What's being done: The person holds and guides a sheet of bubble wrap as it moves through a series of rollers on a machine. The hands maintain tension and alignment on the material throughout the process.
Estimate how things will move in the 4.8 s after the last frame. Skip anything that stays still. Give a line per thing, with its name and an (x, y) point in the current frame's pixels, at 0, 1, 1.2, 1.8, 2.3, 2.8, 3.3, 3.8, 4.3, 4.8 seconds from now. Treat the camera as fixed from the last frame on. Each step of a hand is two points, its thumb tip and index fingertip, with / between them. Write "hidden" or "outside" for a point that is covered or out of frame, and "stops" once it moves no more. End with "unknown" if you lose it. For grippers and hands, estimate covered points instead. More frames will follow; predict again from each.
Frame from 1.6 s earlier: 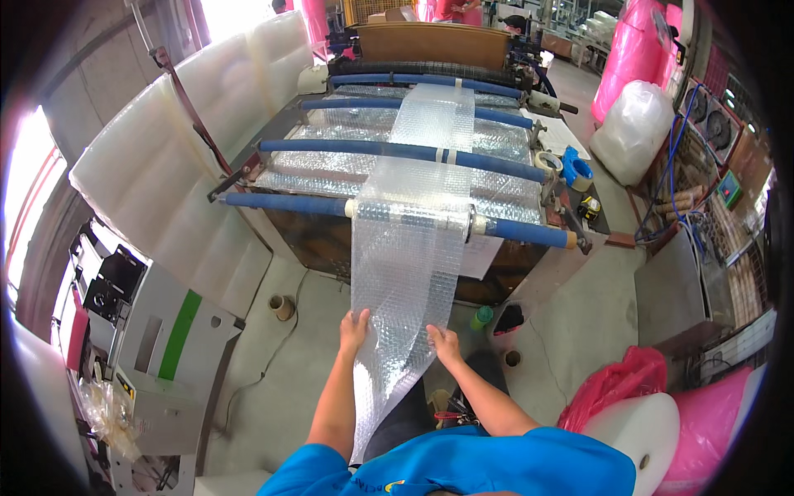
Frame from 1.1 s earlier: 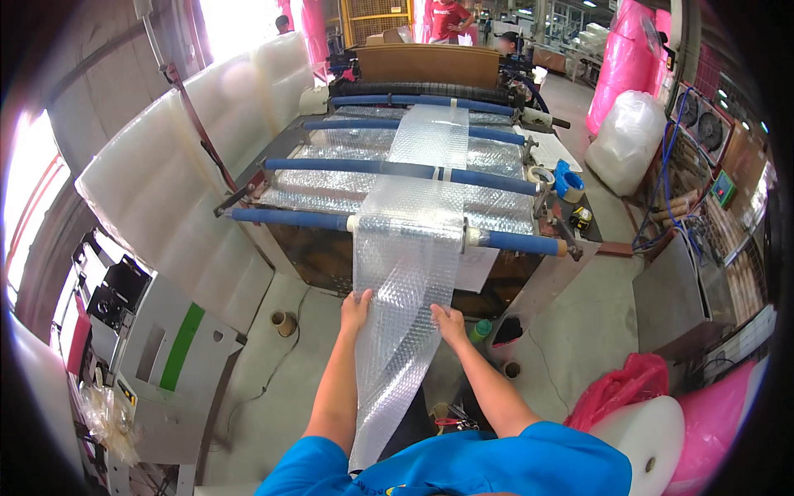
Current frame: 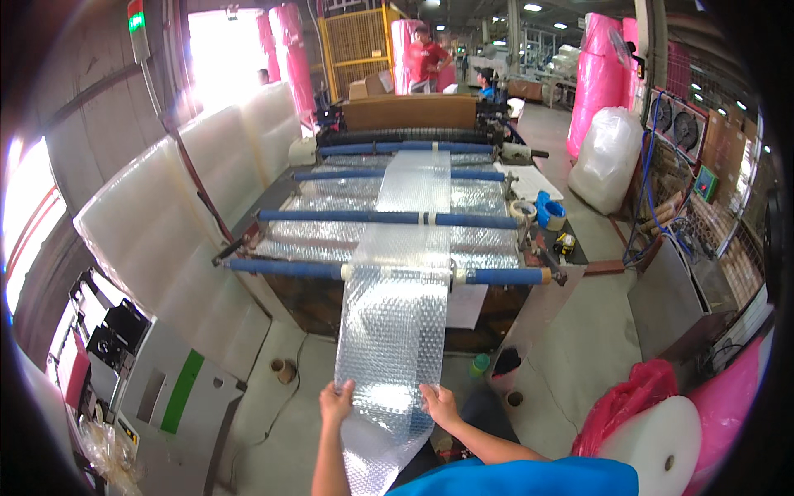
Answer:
left hand: (352, 383)/(347, 389) (363, 373)/(352, 381) (363, 372)/(354, 379) (365, 347)/(355, 353) (371, 321)/(351, 320) (332, 379)/(322, 382) (362, 372)/(352, 373) (366, 368)/(355, 373) (360, 369)/(353, 376) (354, 335)/(350, 345)
right hand: (420, 387)/(421, 397) (422, 386)/(423, 387) (424, 386)/(424, 388) (427, 359)/(427, 365) (426, 333)/(428, 332) (404, 412)/(405, 425) (423, 389)/(426, 399) (422, 382)/(424, 388) (422, 385)/(424, 390) (425, 351)/(426, 360)

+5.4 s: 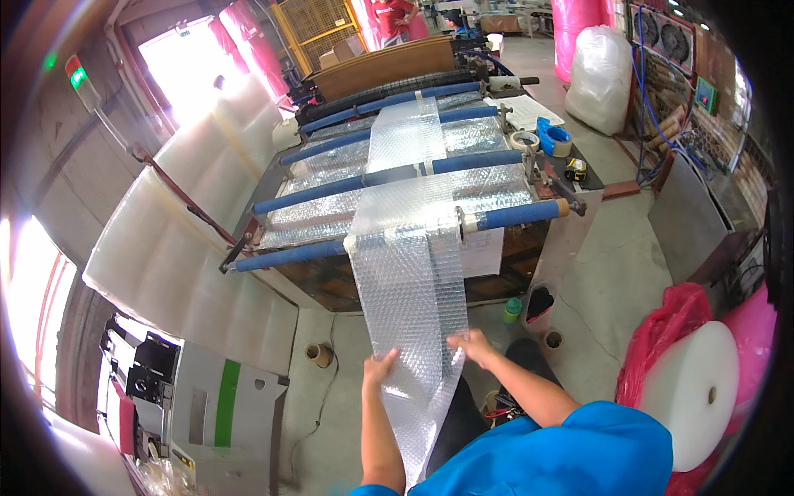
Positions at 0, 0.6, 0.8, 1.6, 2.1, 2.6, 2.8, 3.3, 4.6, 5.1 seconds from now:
clear bubble wrap sheet: (412, 283) (414, 290) (416, 286) (417, 283) (416, 280) (409, 272) (415, 272) (404, 307) (414, 288) (412, 283)
left hand: (397, 351)/(384, 354) (395, 351)/(391, 357) (404, 351)/(393, 350) (408, 353)/(392, 351) (407, 346)/(390, 342) (389, 280)/(373, 282) (402, 306)/(376, 305) (372, 362)/(347, 362) (391, 359)/(382, 368) (388, 334)/(380, 342)
right hand: (449, 339)/(449, 343) (457, 347)/(459, 357) (459, 345)/(459, 356) (460, 347)/(459, 355) (461, 343)/(459, 351) (452, 272)/(449, 280) (453, 282)/(450, 287) (451, 358)/(453, 373) (456, 347)/(459, 355) (453, 327)/(458, 339)

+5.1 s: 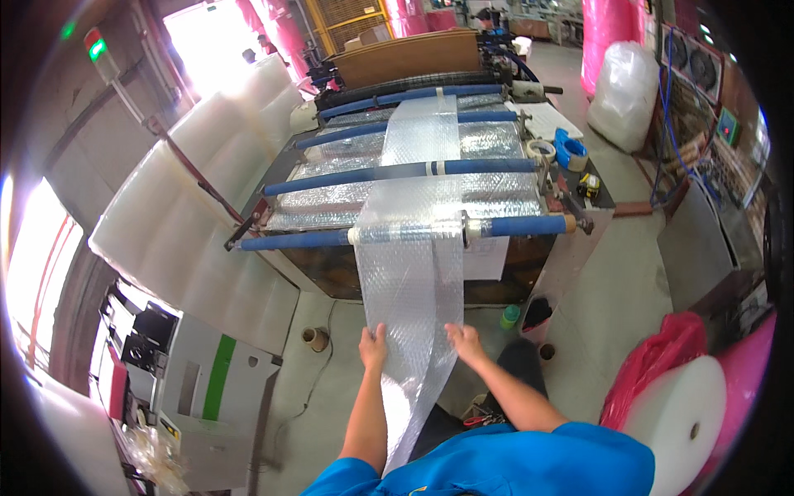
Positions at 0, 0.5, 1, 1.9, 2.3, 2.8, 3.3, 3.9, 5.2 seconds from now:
clear bubble wrap sheet: (412, 279) (409, 274) (409, 294) (418, 329) (416, 300) (413, 280) (413, 283) (405, 295) (408, 288)
left hand: (383, 326)/(374, 334) (379, 277)/(364, 281) (384, 342)/(362, 331) (397, 343)/(372, 340) (391, 348)/(369, 346) (394, 341)/(372, 342) (383, 274)/(356, 273) (374, 337)/(348, 339) (388, 340)/(365, 337)
right hand: (447, 327)/(451, 340) (447, 265)/(449, 275) (444, 351)/(442, 353) (459, 340)/(463, 350) (449, 342)/(455, 352) (449, 336)/(450, 345) (445, 271)/(445, 278) (437, 329)/(439, 336) (442, 346)/(445, 353)

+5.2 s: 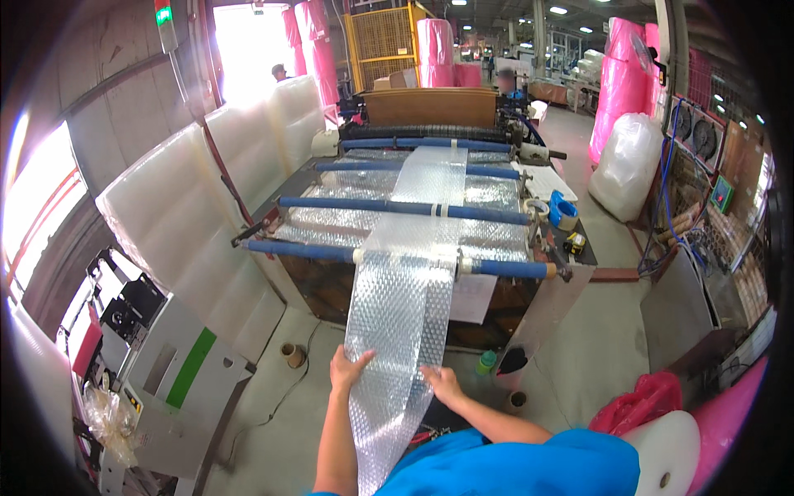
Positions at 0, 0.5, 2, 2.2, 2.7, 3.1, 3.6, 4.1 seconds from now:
clear bubble wrap sheet: (399, 312) (409, 308) (412, 313) (412, 317) (409, 308) (409, 299) (413, 304) (408, 325)
left hand: (373, 355)/(351, 351) (381, 352)/(361, 357) (367, 340)/(360, 348) (371, 337)/(364, 344) (369, 338)/(363, 348) (369, 338)/(363, 351) (371, 312)/(367, 322) (384, 326)/(365, 323)
right hand: (422, 370)/(423, 379) (431, 367)/(431, 379) (440, 360)/(438, 368) (442, 359)/(442, 363) (440, 362)/(440, 367) (438, 362)/(439, 367) (445, 335)/(444, 344) (438, 317)/(437, 322)

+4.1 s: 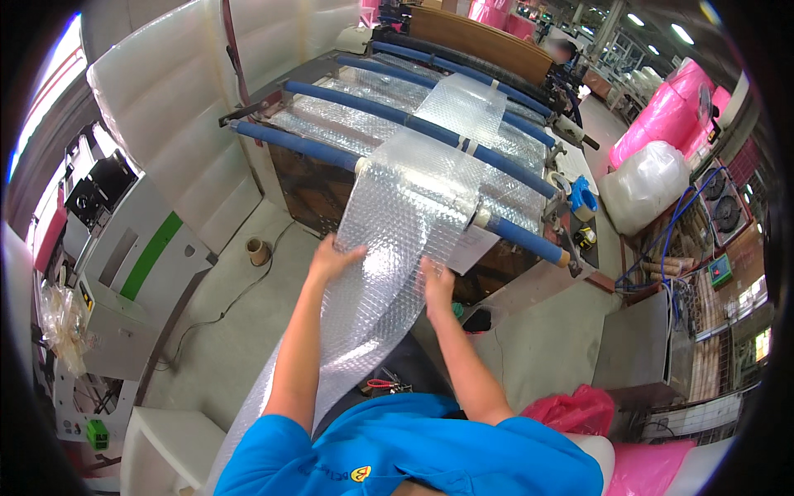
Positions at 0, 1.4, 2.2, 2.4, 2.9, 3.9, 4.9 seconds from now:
clear bubble wrap sheet: (391, 258) (392, 239) stops
left hand: (364, 252)/(342, 242) (340, 270)/(331, 277) (337, 274)/(330, 275) (348, 243)/(339, 244) (357, 247)/(337, 239) (344, 272)/(328, 275) (344, 272)/(329, 274)
right hand: (426, 260)/(422, 263) (410, 290)/(405, 302) (405, 295)/(401, 309) (419, 266)/(415, 279) (421, 252)/(421, 253) (403, 302)/(398, 313) (403, 303)/(398, 317)

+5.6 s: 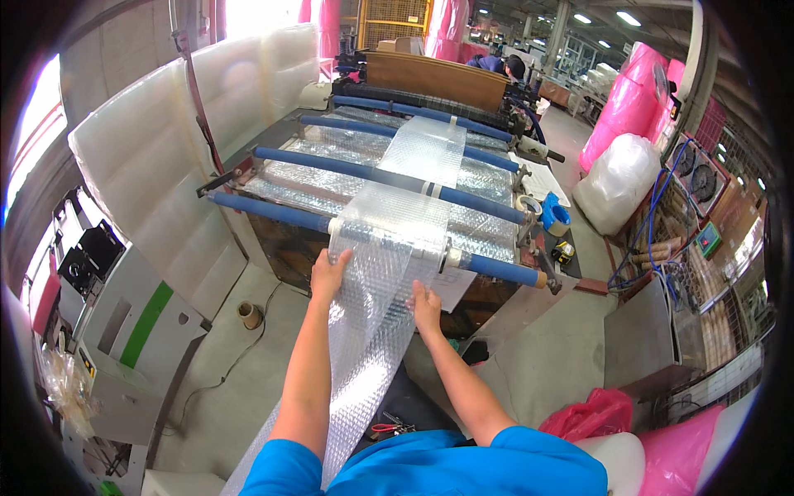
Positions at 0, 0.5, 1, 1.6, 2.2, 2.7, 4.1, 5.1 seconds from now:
clear bubble wrap sheet: (378, 285) (368, 298) (361, 302) (375, 285) (379, 275) (384, 280) (375, 290) (378, 285)
left hand: (350, 257)/(335, 258) (324, 333)/(304, 327) (289, 317)/(290, 327) (322, 318)/(319, 321) (323, 318)/(321, 323) (331, 279)/(327, 282) (317, 323)/(309, 328) (332, 324)/(320, 325)
right hand: (417, 284)/(412, 297) (393, 356)/(388, 368) (396, 362)/(390, 381) (401, 337)/(398, 346) (401, 339)/(398, 348) (416, 306)/(412, 315) (394, 351)/(393, 362) (401, 345)/(397, 357)

